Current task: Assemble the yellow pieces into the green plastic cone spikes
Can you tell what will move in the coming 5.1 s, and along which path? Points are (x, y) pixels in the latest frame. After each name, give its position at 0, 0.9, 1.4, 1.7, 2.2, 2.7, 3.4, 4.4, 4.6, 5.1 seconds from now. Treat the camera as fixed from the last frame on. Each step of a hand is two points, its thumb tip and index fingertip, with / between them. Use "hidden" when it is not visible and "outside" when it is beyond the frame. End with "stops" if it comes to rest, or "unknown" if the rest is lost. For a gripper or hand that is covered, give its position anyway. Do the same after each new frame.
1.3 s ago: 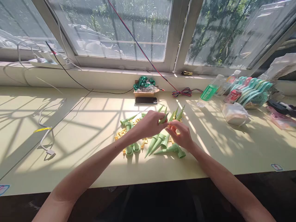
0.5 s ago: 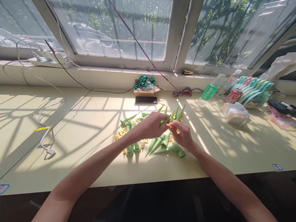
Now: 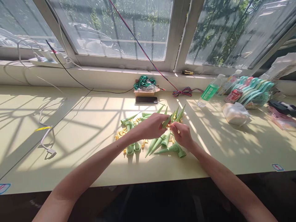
left hand: (165, 128)/(167, 128) (165, 127)/(168, 127) (165, 128)/(168, 126) (166, 132)/(169, 125) (169, 132)/(169, 125) (171, 130)/(169, 126) (170, 127)/(167, 126) (173, 121)/(161, 128) (174, 122)/(163, 129) (174, 124)/(169, 127)

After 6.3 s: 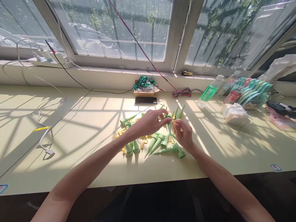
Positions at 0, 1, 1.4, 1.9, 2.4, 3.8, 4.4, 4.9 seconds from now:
green plastic cone spike: (168, 118) (169, 125) (168, 126) (168, 126) (170, 125) (167, 119) (166, 123) (165, 121)
small yellow plastic piece: (173, 122) (173, 123) (173, 124) (173, 125) hidden (170, 120) (169, 125) (169, 126)
left hand: (172, 120)/(169, 117) (172, 127)/(170, 120) (171, 129)/(170, 122) (169, 129)/(170, 124) (169, 128)/(170, 128) (166, 113)/(165, 120) (166, 122)/(166, 127) (168, 132)/(166, 126)
right hand: (176, 124)/(173, 128) (176, 123)/(175, 131) (176, 123)/(176, 132) (176, 124)/(175, 132) (176, 124)/(176, 133) (172, 122)/(170, 124) (171, 126)/(169, 128) (171, 128)/(172, 131)

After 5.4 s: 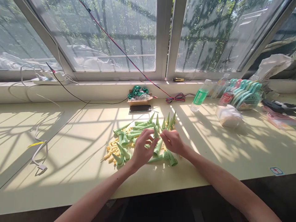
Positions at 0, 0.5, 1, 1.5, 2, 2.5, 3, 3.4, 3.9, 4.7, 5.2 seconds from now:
left hand: (158, 140)/(159, 135) (157, 139)/(158, 134) (157, 138)/(158, 132) (160, 143)/(160, 133) (159, 140)/(155, 128) (158, 137)/(160, 140) (162, 143)/(160, 141) (158, 140)/(162, 134) (154, 135)/(155, 134) (157, 137)/(161, 136) (160, 140)/(162, 132)
right hand: (161, 135)/(168, 142) (159, 138)/(165, 143) (158, 138)/(161, 142) (160, 136)/(164, 141) (165, 130)/(167, 137) (163, 134)/(163, 138) (164, 133)/(167, 140) (165, 134)/(169, 141) (166, 133)/(169, 141) (162, 135)/(164, 138) (163, 133)/(168, 139)

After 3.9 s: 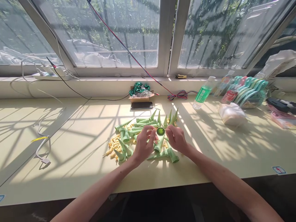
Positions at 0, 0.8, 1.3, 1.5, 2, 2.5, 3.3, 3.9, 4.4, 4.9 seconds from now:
left hand: (156, 132)/(157, 131) (159, 133)/(163, 133) (162, 137)/(164, 129) (163, 139)/(164, 129) (159, 133)/(158, 128) (155, 129)/(161, 143) (162, 135)/(160, 138) (162, 137)/(161, 132) (153, 127)/(159, 139) (156, 130)/(158, 139)
right hand: (167, 130)/(170, 138) (164, 132)/(165, 135) (165, 130)/(170, 136) (166, 129)/(171, 137) (165, 129)/(169, 136) (164, 132)/(166, 137) (165, 131)/(167, 137) (165, 130)/(172, 138) (163, 133)/(164, 137) (166, 132)/(166, 136)

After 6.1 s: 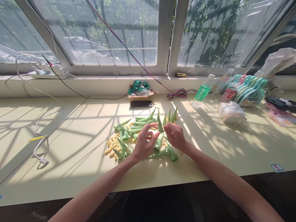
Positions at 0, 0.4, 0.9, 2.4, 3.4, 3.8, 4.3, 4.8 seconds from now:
green plastic cone spike: (160, 126) (157, 129) (156, 131) (159, 130) (159, 130) (159, 128) (160, 126) (158, 131)
left hand: (159, 133)/(158, 127) (154, 128)/(158, 140) (155, 127)/(160, 139) (162, 136)/(161, 128) (160, 134)/(161, 135) (162, 137)/(162, 131) (159, 131)/(158, 127) (158, 130)/(159, 140)
right hand: (165, 127)/(172, 135) (163, 131)/(164, 135) (163, 132)/(162, 135) (165, 130)/(171, 137) (164, 130)/(168, 135) (164, 129)/(170, 136) (166, 127)/(169, 134) (164, 130)/(166, 135)

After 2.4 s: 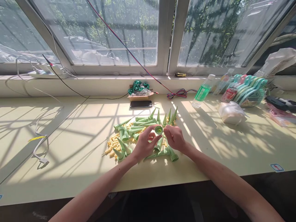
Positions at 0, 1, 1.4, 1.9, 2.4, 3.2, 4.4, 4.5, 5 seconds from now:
left hand: (162, 136)/(161, 128) (160, 134)/(161, 134) (162, 137)/(163, 131) (159, 131)/(158, 127) (158, 129)/(159, 140) (161, 136)/(159, 132) (155, 128)/(158, 142) (156, 129)/(159, 141) (160, 134)/(164, 136)
right hand: (165, 129)/(171, 137) (164, 130)/(168, 135) (164, 129)/(170, 136) (166, 127)/(169, 134) (164, 130)/(166, 135) (164, 130)/(168, 136) (163, 130)/(164, 135) (163, 130)/(163, 134) (164, 130)/(169, 135)

